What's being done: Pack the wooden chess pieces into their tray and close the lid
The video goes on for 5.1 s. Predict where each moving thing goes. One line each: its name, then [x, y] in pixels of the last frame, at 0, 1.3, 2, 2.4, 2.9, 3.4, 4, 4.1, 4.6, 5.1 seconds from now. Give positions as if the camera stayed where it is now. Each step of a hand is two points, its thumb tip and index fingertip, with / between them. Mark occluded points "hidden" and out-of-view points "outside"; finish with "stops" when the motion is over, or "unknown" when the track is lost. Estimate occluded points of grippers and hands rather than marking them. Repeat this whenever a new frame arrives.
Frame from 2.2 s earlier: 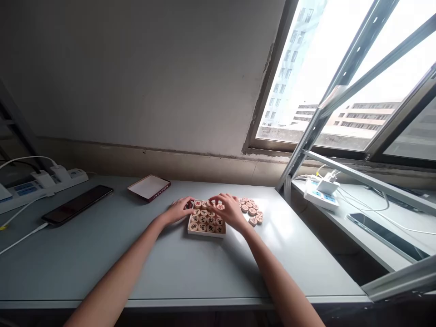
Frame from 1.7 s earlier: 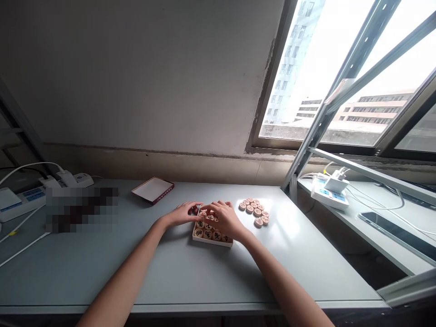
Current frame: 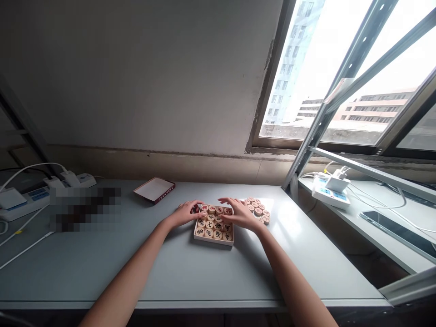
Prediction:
square chess piece tray: [215, 226] [219, 217] stops
round wooden chess piece: hidden [232, 198] [224, 205] [220, 206] [215, 207] stops
round wooden chess piece: hidden hidden hidden hidden hidden [241, 207] [223, 209] stops
left hand: [205, 213]/[204, 205] [204, 216]/[200, 226] [207, 214]/[202, 225] [208, 214]/[199, 223] [204, 214]/[197, 221] [206, 214]/[204, 209] [206, 213]/[204, 209] [206, 213]/[203, 210] [206, 213]/[203, 211] [208, 214]/[195, 222]
right hand: [220, 213]/[219, 202] [232, 199]/[232, 196] [223, 207]/[224, 206] [231, 200]/[230, 203] [246, 203]/[245, 204] [243, 201]/[243, 199] [225, 211]/[228, 209] [226, 210]/[231, 213] [227, 206]/[230, 214] [248, 201]/[249, 201]

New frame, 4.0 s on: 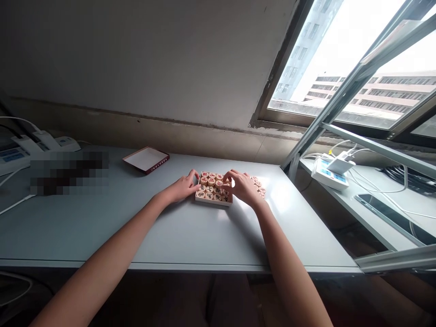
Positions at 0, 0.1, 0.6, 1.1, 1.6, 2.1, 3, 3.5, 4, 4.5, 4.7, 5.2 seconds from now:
round wooden chess piece: hidden hidden hidden [244, 183] [227, 182] stops
round wooden chess piece: hidden hidden hidden hidden hidden hidden hidden [240, 185] [215, 183] hidden hidden hidden
left hand: [201, 186]/[199, 182] [201, 186]/[198, 183] [201, 186]/[198, 184] [203, 187]/[189, 193] [202, 186]/[190, 193] [202, 187]/[190, 194] [202, 185]/[191, 193] [202, 185]/[193, 196] [203, 181]/[192, 195] [204, 184]/[196, 195] stops
right hand: [221, 184]/[224, 183] [223, 184]/[227, 188] [223, 180]/[226, 189] [246, 177]/[247, 177] [226, 185]/[230, 183] [220, 185]/[221, 181] [218, 182]/[224, 190] [241, 179]/[242, 177] [217, 180]/[218, 177] [227, 176]/[225, 173] [256, 180]/[255, 181] [235, 177]/[236, 178]

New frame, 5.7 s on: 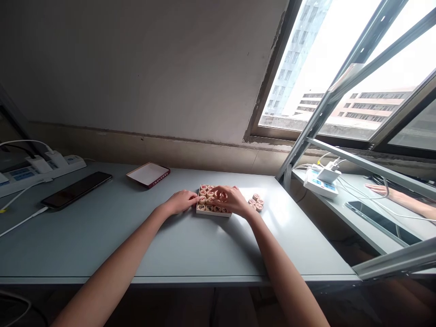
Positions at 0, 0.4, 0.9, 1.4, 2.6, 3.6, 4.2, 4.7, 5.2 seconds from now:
round wooden chess piece: hidden [241, 196] [221, 198] [219, 198] stops
round wooden chess piece: hidden hidden hidden hidden hidden hidden hidden [251, 206] [227, 199]
right hand: [213, 199]/[213, 194] [242, 199]/[237, 198] [220, 199]/[218, 196] [220, 202]/[220, 196] [241, 198]/[240, 194] [217, 200]/[220, 196] [221, 196]/[224, 202] [254, 211]/[252, 205] [229, 200]/[232, 198]

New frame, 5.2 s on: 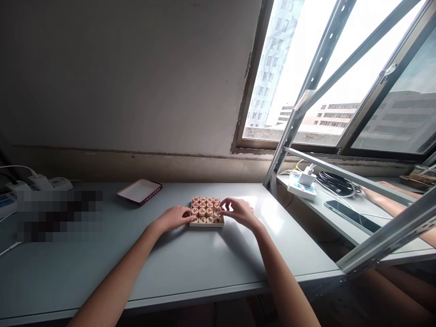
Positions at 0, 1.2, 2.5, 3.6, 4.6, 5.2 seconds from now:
round wooden chess piece: hidden [238, 208] [215, 208] hidden [194, 217] [194, 217]
right hand: [220, 211]/[223, 209] [239, 211]/[235, 207] [213, 211]/[211, 209] [206, 219]/[205, 220] [243, 210]/[243, 208] [247, 208]/[249, 205]

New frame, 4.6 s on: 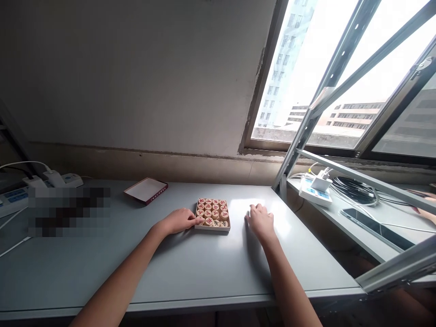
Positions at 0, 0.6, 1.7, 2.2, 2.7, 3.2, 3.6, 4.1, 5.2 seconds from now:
printed cardboard box lid: [146, 191] [146, 191] [146, 191] [146, 191] [146, 191] [146, 191] [146, 191] [148, 193] [210, 208]
round wooden chess piece: hidden [255, 215] [218, 221] [214, 222] [214, 222] [214, 222] [214, 222] [214, 222] hidden
left hand: [204, 221]/[187, 230] [204, 222]/[185, 224] [203, 222]/[186, 227] [202, 223]/[187, 230] [203, 223]/[188, 232] [204, 221]/[188, 232] [167, 193]/[165, 188] [163, 199]/[168, 192] [195, 200]/[193, 211]
right hand: [250, 215]/[250, 212] [254, 213]/[257, 210] [218, 222]/[219, 219] [233, 214]/[234, 213] [229, 222]/[227, 216] [225, 228]/[224, 221] [222, 226]/[221, 224] [221, 219]/[219, 219] [224, 213]/[228, 197]

